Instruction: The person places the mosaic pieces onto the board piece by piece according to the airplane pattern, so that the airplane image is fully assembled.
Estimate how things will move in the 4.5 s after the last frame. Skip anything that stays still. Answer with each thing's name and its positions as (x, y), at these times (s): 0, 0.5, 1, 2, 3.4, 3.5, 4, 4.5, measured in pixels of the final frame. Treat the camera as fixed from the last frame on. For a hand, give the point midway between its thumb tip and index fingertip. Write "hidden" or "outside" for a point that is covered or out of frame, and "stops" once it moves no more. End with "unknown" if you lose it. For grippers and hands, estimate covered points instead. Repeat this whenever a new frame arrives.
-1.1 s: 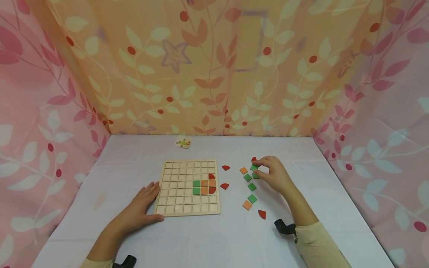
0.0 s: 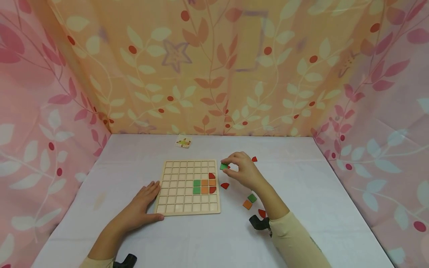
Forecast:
green square tile: (224, 167) (206, 171) (195, 177) (189, 183) stops
right hand: (222, 168) (204, 172) (192, 178) (186, 184) (196, 171) (201, 169) (227, 170) (248, 175)

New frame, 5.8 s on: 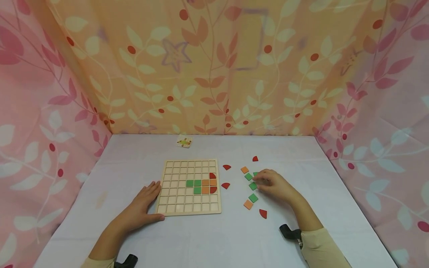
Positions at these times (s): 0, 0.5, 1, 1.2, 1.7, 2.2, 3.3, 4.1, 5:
green square tile: (253, 186) (253, 186) (253, 186) (254, 186) (253, 184) (252, 177) (219, 173) (196, 182) (190, 189)
right hand: (255, 185) (252, 187) (252, 188) (252, 188) (252, 186) (252, 178) (218, 175) (194, 184) (186, 190)

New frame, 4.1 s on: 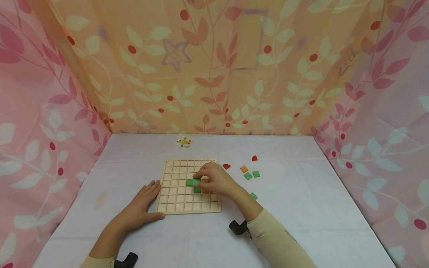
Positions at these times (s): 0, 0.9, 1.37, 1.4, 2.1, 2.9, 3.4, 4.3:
green square tile: (196, 181) (189, 188) stops
right hand: (194, 183) (186, 189) (185, 192) (185, 192) (185, 193) (188, 186) (209, 180) (248, 183)

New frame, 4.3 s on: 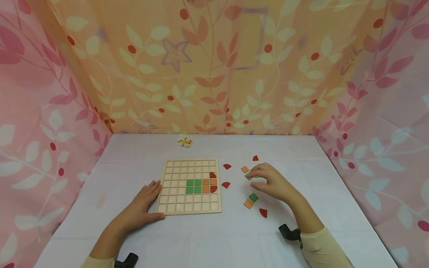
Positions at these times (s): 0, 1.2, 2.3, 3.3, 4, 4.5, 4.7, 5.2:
green square tile: (253, 197) (253, 197) (253, 197) (238, 179) (209, 173) (192, 176) (186, 178) (182, 181)
right hand: (248, 183) (251, 195) (252, 200) (236, 182) (206, 174) (188, 178) (182, 179) (177, 182)

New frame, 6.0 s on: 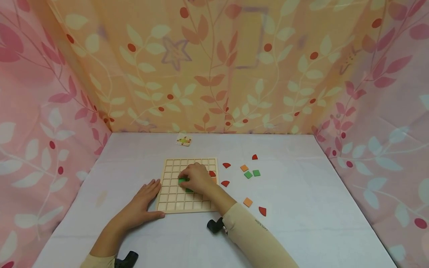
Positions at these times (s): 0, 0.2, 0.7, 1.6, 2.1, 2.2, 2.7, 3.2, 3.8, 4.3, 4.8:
right hand: (178, 183) (177, 183) (177, 181) (220, 164) (245, 163) (248, 163) (256, 168) stops

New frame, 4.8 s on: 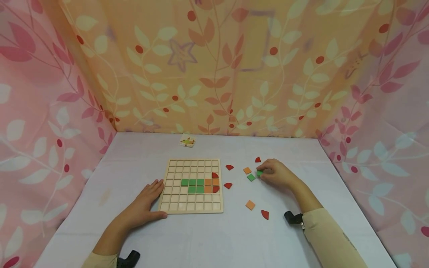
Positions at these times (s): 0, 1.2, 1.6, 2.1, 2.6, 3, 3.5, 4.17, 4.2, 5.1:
green square tile: (259, 173) (240, 168) (227, 169) (212, 173) (198, 178) (192, 182) (185, 186) (184, 189) stops
right hand: (259, 174) (238, 169) (226, 170) (210, 174) (196, 179) (188, 183) (182, 189) stops

